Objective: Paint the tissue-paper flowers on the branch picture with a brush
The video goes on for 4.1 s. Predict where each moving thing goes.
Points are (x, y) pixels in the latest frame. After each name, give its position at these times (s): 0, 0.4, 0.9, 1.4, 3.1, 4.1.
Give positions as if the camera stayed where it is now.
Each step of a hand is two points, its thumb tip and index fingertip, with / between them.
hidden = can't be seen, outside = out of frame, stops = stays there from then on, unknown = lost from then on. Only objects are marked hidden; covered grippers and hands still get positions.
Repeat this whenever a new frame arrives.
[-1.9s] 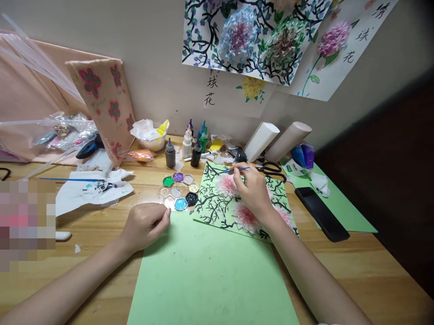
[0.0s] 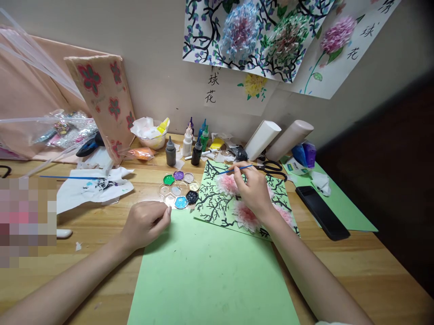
blue paintbrush: (235, 170) (233, 170) (233, 170) (234, 170) outside (290, 155)
left hand: (169, 209)/(158, 226) (168, 209)/(157, 226) (168, 209)/(157, 226) (169, 209)/(157, 226) (167, 205)/(159, 217) (164, 205)/(155, 221)
right hand: (236, 168)/(228, 173) (234, 169)/(227, 173) (235, 169)/(228, 173) (235, 169)/(227, 173) outside (292, 152)/(285, 155)

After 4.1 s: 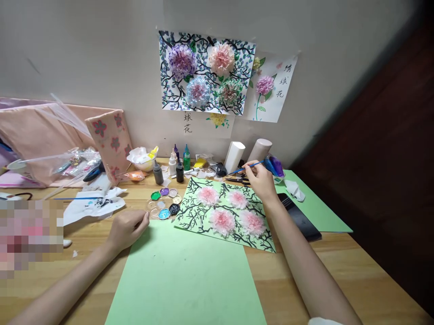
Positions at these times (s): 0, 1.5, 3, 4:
blue paintbrush: (244, 168) (235, 175) (233, 177) (231, 177)
right hand: (244, 165)/(242, 168) (234, 174)/(230, 177) stops

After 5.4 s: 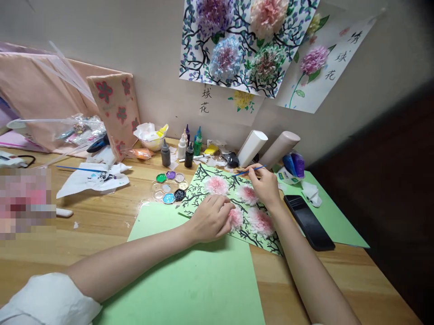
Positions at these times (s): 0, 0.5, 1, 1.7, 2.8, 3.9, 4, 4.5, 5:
left hand: (231, 216)/(234, 210) (230, 220)/(234, 221) (230, 221)/(234, 222) (230, 222)/(234, 224) stops

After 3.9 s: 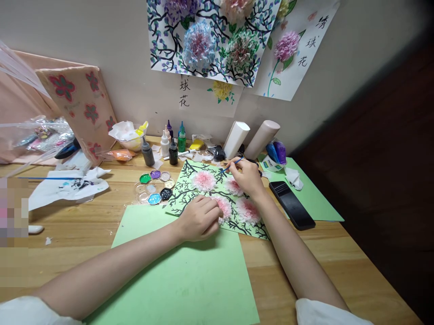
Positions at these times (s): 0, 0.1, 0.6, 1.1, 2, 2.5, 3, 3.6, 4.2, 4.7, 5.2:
blue paintbrush: (232, 164) (233, 164) (233, 163) (234, 163) (233, 164) (234, 162) (233, 162) (232, 163) (223, 164) (170, 187) (185, 185)
left hand: (217, 217)/(220, 220) (217, 217)/(220, 220) (218, 217)/(220, 220) (217, 217)/(220, 220) (217, 217)/(220, 220) (216, 218)/(220, 220) (215, 218)/(220, 221) (214, 219)/(219, 222) (210, 237)/(207, 232) (121, 184)/(120, 188) (137, 188)/(133, 184)
right hand: (231, 163)/(228, 170) (233, 162)/(229, 169) (234, 162)/(228, 168) (235, 161)/(230, 166) (234, 161)/(230, 167) (235, 160)/(230, 166) (234, 161)/(229, 166) (233, 161)/(229, 168) (231, 161)/(223, 163) (173, 187)/(167, 189) (190, 185)/(184, 185)

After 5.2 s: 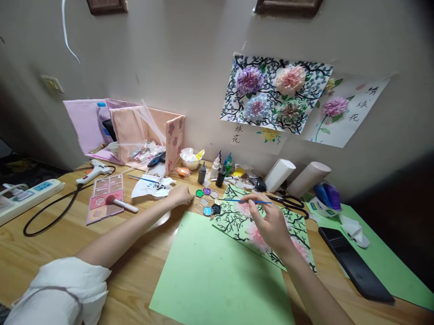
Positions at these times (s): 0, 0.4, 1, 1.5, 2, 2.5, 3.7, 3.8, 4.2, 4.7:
blue paintbrush: (244, 201) (258, 200) outside outside outside outside (368, 168) (360, 169) (348, 175) (374, 181)
ink-stained white wipe: (355, 231) (355, 231) (355, 231) (355, 231) (359, 229) (374, 213) (285, 185) (283, 190) (276, 187) (286, 191)
flower-shaped paint palette: (206, 202) (194, 193) (186, 186) stops
left hand: (193, 197)/(189, 193) (184, 184)/(180, 178) (279, 198)/(274, 202) (405, 241)/(397, 230) (391, 228)/(381, 218) (420, 203)/(393, 206) (282, 171)/(272, 182) (284, 168)/(276, 179) (282, 164)/(274, 173) (271, 143)/(275, 167)
right hand: (250, 201)/(243, 201) (260, 200)/(252, 200) outside outside outside outside (338, 181)/(354, 190) (340, 180)/(354, 187) (325, 188)/(344, 190) (345, 185)/(363, 188)

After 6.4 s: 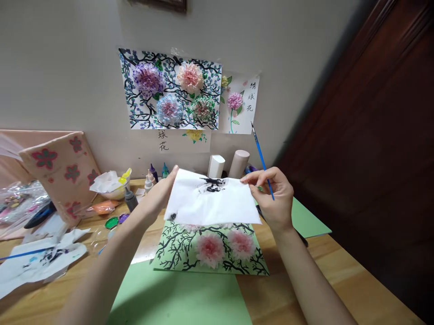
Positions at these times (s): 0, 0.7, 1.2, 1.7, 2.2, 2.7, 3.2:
blue paintbrush: (262, 160) (261, 161) (262, 162) (215, 176) (200, 177) (202, 194) (204, 184)
ink-stained white wipe: (212, 198) (207, 187) (204, 193) (182, 172) (179, 167) (187, 168) (169, 158)
right hand: (248, 184)/(259, 187) (241, 183)/(259, 185) (251, 175)/(259, 179) (237, 195)/(225, 189) (217, 196)/(213, 192) (209, 202)/(209, 206) (216, 199)/(216, 201)

